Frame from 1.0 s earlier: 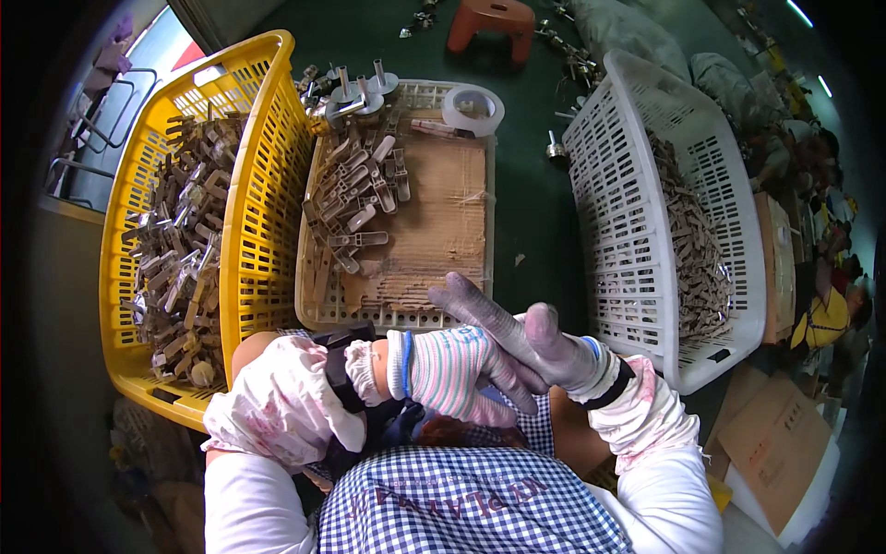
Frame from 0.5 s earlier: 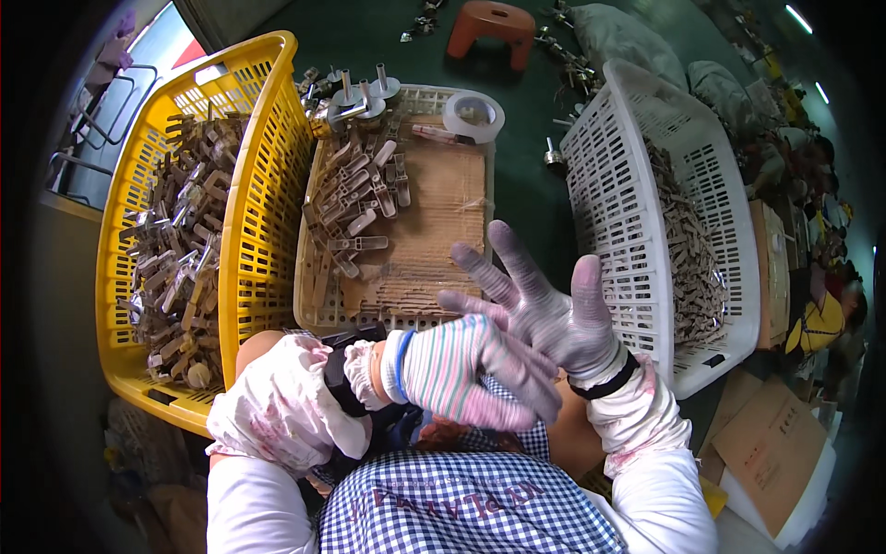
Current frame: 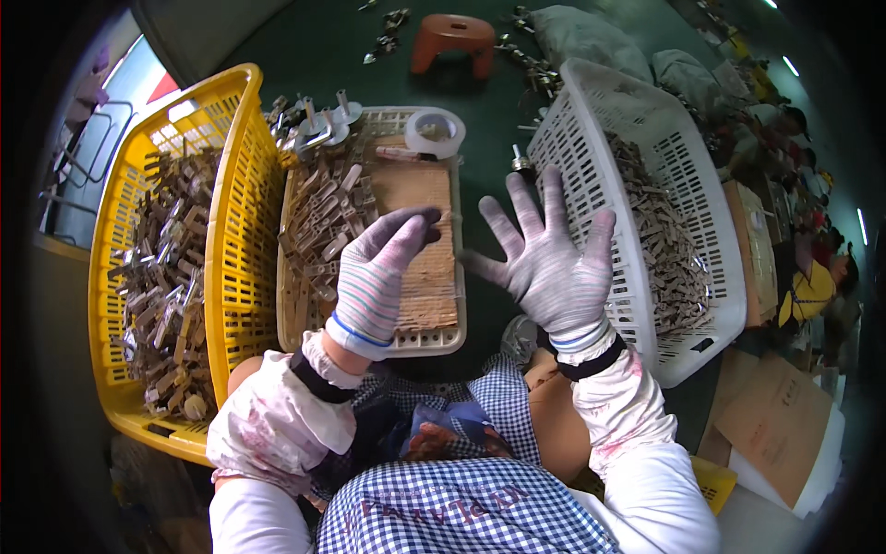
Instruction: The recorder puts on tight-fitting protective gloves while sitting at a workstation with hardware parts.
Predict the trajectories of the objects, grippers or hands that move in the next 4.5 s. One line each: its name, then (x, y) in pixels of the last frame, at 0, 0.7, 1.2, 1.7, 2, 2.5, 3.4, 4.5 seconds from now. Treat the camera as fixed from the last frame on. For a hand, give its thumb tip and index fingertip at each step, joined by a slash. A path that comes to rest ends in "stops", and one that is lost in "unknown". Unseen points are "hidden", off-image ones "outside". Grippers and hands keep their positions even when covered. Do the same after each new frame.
left hand: (417, 219)/(434, 213) (484, 299)/(484, 318) (482, 320)/(459, 321) (482, 312)/(465, 319) (505, 335)/(506, 314) (510, 314)/(506, 299) (462, 292)/(451, 284) (392, 389)/(335, 312)
right hand: (614, 212)/(545, 167) (583, 230)/(534, 174) (489, 233)/(502, 249) (472, 260)/(481, 262) (468, 278)/(473, 261) (512, 190)/(491, 183) (557, 211)/(506, 176) (558, 299)/(543, 293)

